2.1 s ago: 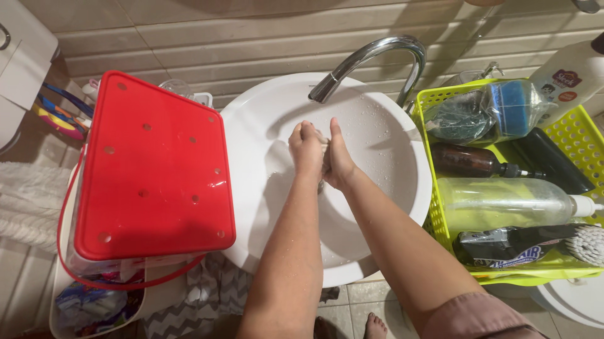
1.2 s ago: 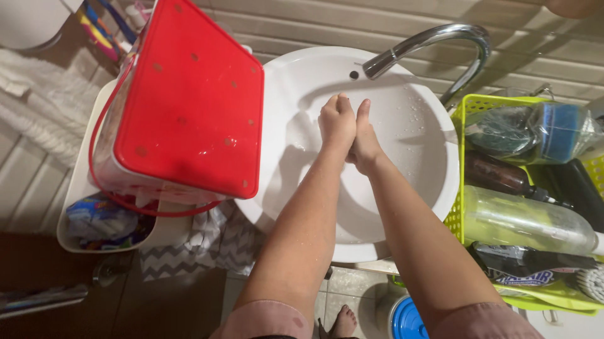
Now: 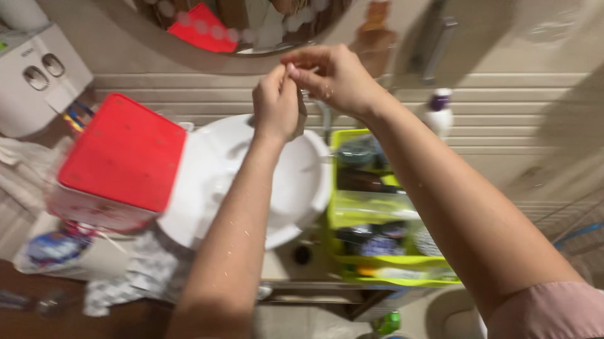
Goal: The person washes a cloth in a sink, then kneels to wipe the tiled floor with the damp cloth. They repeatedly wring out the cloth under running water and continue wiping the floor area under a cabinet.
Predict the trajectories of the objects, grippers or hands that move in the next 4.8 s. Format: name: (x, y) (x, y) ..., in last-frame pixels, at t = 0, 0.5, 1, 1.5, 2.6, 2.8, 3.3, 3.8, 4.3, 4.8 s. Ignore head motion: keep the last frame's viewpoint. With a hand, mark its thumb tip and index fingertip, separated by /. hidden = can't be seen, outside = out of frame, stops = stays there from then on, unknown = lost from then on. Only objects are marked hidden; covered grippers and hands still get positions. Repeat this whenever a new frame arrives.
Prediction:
beige cloth: (300, 115) (543, 150) (503, 192) (442, 218) (401, 283) (404, 260) (381, 266) (456, 189) (526, 226) outside
left hand: (292, 61)/(302, 70) (556, 85)/(553, 102) (511, 156)/(499, 163) (437, 197)/(431, 198) (390, 267)/(388, 265) (399, 242)/(398, 240) (389, 240)/(381, 238) (454, 187)/(445, 186) (542, 174)/(524, 165) outside
right hand: (291, 73)/(284, 61) (594, 112)/(584, 103) (551, 145)/(544, 146) (464, 175)/(461, 174) (420, 255)/(419, 257) (415, 267)/(413, 270) (425, 248)/(420, 246) (459, 176)/(448, 178) (597, 134)/(579, 120) (400, 285)/(346, 302)

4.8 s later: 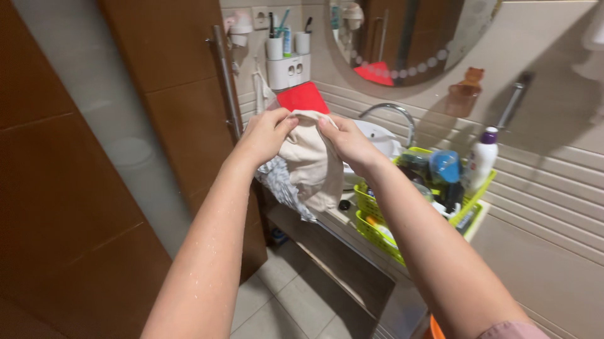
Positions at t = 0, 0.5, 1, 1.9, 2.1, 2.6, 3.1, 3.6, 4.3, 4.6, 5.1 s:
beige cloth: (312, 162) (313, 105) (340, 80) (320, 146) (315, 196) (285, 326) (346, 323) (361, 324) outside (387, 333) (322, 318)
left hand: (296, 121)/(294, 121) (309, 65)/(310, 59) (325, 37)/(332, 37) (302, 125)/(311, 121) (294, 180)/(305, 179) (280, 307)/(286, 311) (314, 303)/(316, 293) (318, 318)/(317, 306) (316, 320)/(315, 307) (315, 321)/(314, 308) (315, 316)/(315, 305)
right hand: (321, 119)/(308, 125) (350, 63)/(341, 67) (369, 41)/(377, 30) (347, 141)/(352, 129) (341, 190)/(341, 187) (302, 334)/(303, 326) (351, 326)/(370, 324) (355, 318)/(357, 309) outside (381, 337)/(387, 331) (331, 318)/(333, 312)

